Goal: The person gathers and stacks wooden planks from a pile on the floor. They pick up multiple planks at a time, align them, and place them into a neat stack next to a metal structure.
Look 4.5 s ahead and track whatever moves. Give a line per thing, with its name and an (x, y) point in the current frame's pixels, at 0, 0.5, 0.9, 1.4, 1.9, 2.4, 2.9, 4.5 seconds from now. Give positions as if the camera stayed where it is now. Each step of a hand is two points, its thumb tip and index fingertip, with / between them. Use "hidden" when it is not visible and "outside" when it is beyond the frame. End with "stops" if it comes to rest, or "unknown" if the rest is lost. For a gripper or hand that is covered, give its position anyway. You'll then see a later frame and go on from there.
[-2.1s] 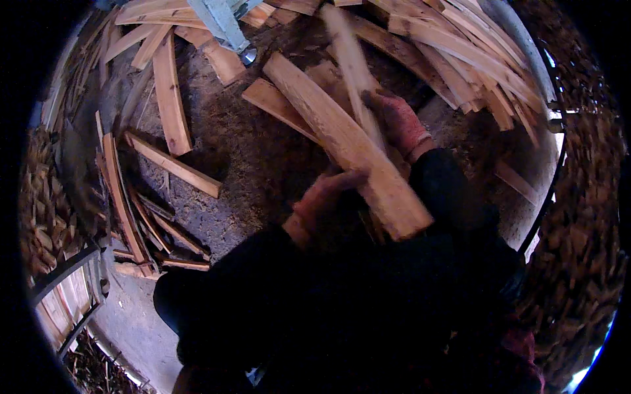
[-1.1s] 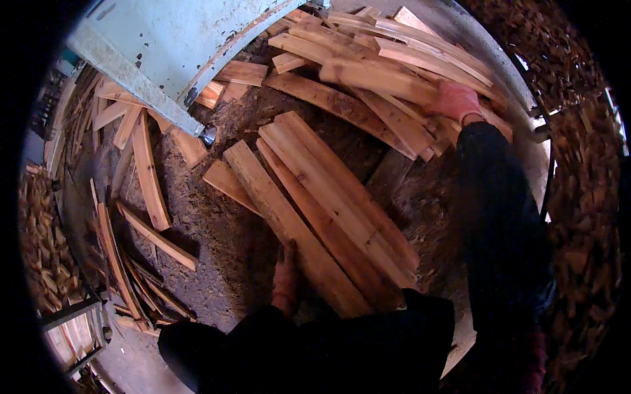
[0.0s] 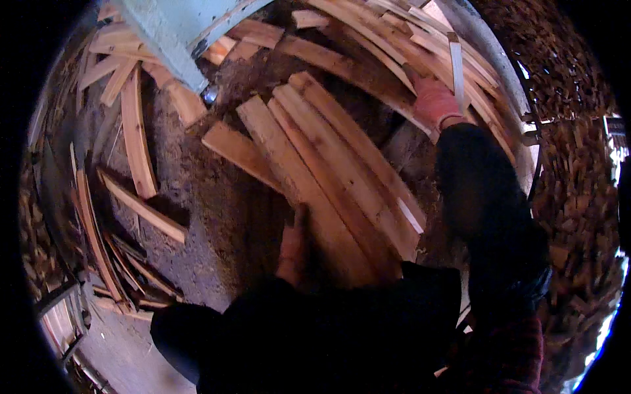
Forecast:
bundle of wooden planks: (333, 182) (324, 188) (332, 186) (329, 190) (328, 191) (327, 187) (337, 182) (356, 203)
thin pale plank: (394, 64) (377, 148) (368, 164) (377, 166) (377, 166) (374, 166) (372, 167) hidden
long light plank: hidden (415, 132) (415, 132) (418, 129) (336, 152) (362, 147) (379, 148) (441, 177)
left hand: (301, 204)/(308, 204) (295, 207)/(299, 215) (291, 210)/(297, 210) (302, 210)/(299, 210) (274, 200)/(299, 195) (278, 197)/(307, 189) (276, 200)/(310, 187) (323, 312)/(325, 306)
right hand: (415, 98)/(411, 71) (405, 211)/(409, 183) (378, 178)/(382, 174) (420, 182)/(436, 162) (386, 174)/(377, 160) (380, 194)/(390, 162) (386, 161)/(379, 158) (489, 197)/(432, 188)

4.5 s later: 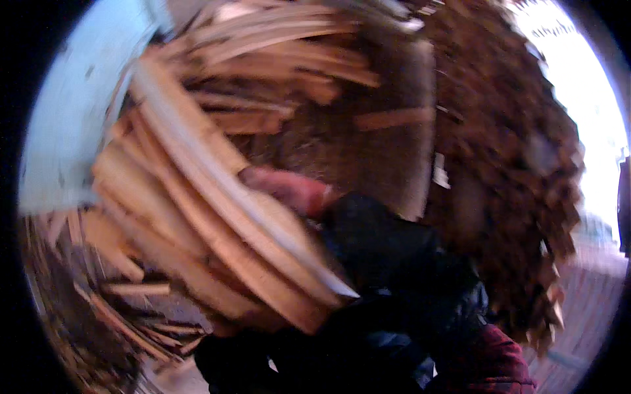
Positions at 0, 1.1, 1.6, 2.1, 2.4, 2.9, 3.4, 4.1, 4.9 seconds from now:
bundle of wooden planks: (212, 217) (595, 255) hidden hidden hidden hidden hidden hidden hidden
bundle of wide wooden boards: hidden (242, 53) (242, 53) (242, 53) (242, 53) (259, 54) (264, 83) (277, 112) (271, 123)
right hand: (246, 178)/(229, 188) (596, 272)/(588, 266) (575, 89)/(462, 29) (411, 130)/(400, 129) (357, 151)/(334, 158) (239, 123)/(234, 126) (240, 105)/(227, 104) (290, 147)/(279, 141) (258, 143)/(261, 142)

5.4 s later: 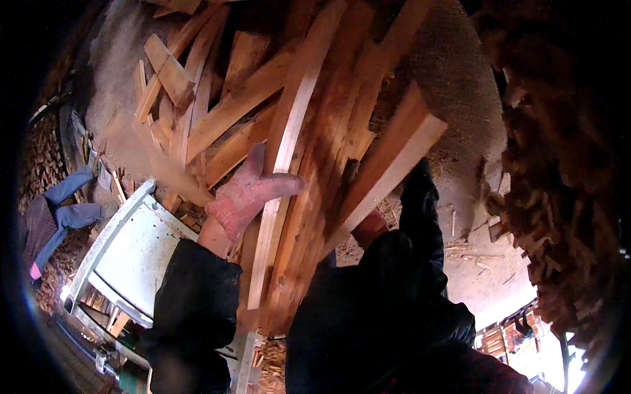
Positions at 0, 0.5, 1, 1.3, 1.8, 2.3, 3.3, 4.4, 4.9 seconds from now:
bundle of wide wooden boards: (314, 167) (360, 231) (382, 237) (386, 223) (382, 272) (385, 279) (406, 379) hidden hidden
left hand: (298, 182)/(284, 150) (381, 241)/(349, 193) (381, 218)/(357, 213) (387, 197)/(383, 202) (375, 264)/(380, 255) (357, 275)/(374, 271) outside/(387, 377) unknown
right hand: (358, 176)/(339, 172) (412, 230)/(383, 219) (426, 219)/(400, 219) (419, 197)/(402, 193) (406, 253)/(400, 237) (393, 256)/(404, 247) outside/(431, 332) unknown

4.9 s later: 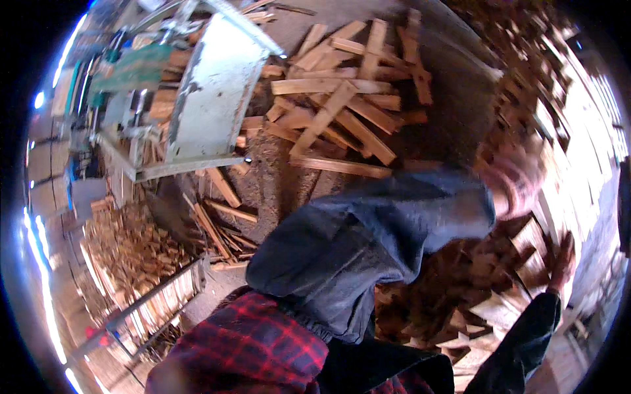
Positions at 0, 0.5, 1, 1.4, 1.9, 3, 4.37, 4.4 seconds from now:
left hand: (527, 195)/(521, 181) (249, 235)/(253, 231) (203, 270)/(209, 269) (216, 273)/(225, 270) (231, 273)/(243, 271) (241, 276)/(249, 269) (235, 221)/(233, 220) (235, 221)/(234, 220)
right hand: (565, 241)/(572, 231) (528, 227)/(537, 215) (227, 248)/(242, 232) (279, 240)/(294, 234) (308, 216)/(320, 211) (263, 200)/(268, 195) (317, 118)/(323, 102) (316, 120)/(321, 104)

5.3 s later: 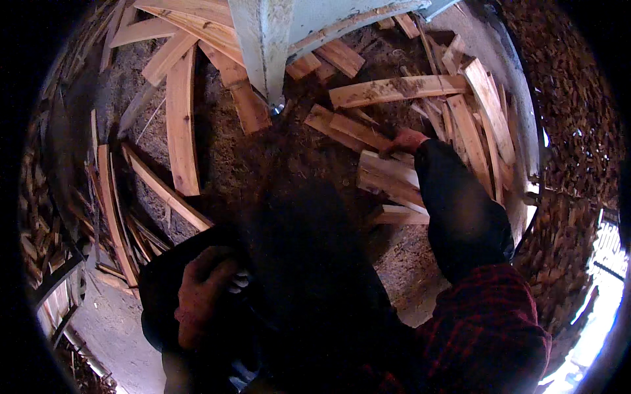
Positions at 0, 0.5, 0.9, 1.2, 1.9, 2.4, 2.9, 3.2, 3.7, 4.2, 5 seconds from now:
bark-edged plank: (399, 89) (424, 116) (243, 124) (70, 100) (69, 272) (84, 291) (84, 291) hidden hidden hidden hidden
narrow wooden slat: (166, 192) (166, 192) (166, 192) (166, 192) (166, 192) (161, 223) (149, 245) (107, 268) (93, 255) (111, 262) (111, 262)
bunch of thin wood offcuts: (116, 222) (116, 222) (116, 222) (116, 222) (116, 222) (116, 222) (116, 222) (120, 276) (102, 269) (111, 279) (136, 252)
left hand: (235, 268)/(239, 258) (212, 256)/(210, 228) (196, 243)/(191, 197) (151, 198)/(136, 172) (87, 271)/(78, 262) (169, 221)/(154, 223) (153, 255)/(157, 245) (118, 281)/(112, 276) (116, 283)/(103, 281) (142, 220)/(132, 219) (93, 256)/(100, 257)
right hand: (386, 159)/(385, 144) (425, 160)/(406, 132) (274, 185)/(242, 147) (64, 163)/(70, 143) (179, 177)/(188, 179) (228, 186)/(231, 183) (229, 193)/(232, 184) (227, 195)/(230, 187) (188, 176)/(192, 175) (194, 179)/(177, 170) (141, 207)/(149, 203)

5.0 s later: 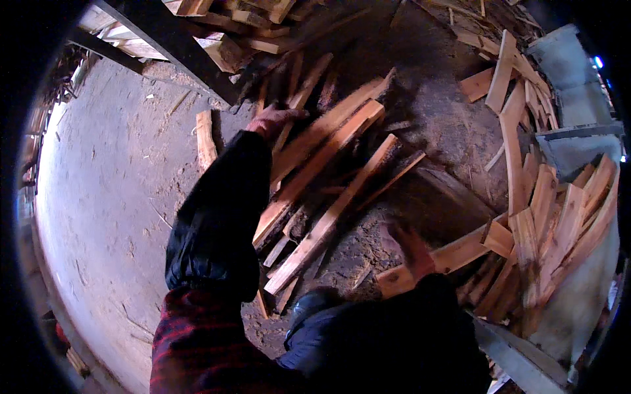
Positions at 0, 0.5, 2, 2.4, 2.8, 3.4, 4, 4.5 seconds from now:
bunch of thin wood offcuts: (314, 182) (352, 204) (350, 198) (318, 166) (321, 167) (364, 162) stops
rough wavy wood offcut: (206, 146) (206, 146) (295, 138) hidden hidden hidden hidden hidden
thin reddish stick: (262, 98) (262, 98) (274, 113) hidden hidden hidden hidden hidden
broad grained board: hidden hidden (526, 272) (526, 272) (526, 272) (519, 267) (526, 282) (478, 287)
left hand: (302, 117)/(290, 114) (347, 175)/(333, 146) (278, 132)/(265, 136) (273, 154)/(274, 145) (266, 155)/(271, 143) (257, 122)/(257, 102) (514, 236)/(534, 224) (407, 273)/(409, 244)
right hand: (394, 227)/(388, 220) (391, 214)/(378, 214) (386, 224)/(380, 215) (344, 194)/(342, 183) (375, 202)/(386, 190) (515, 242)/(509, 225) (498, 257)/(498, 248) (445, 282)/(452, 265)

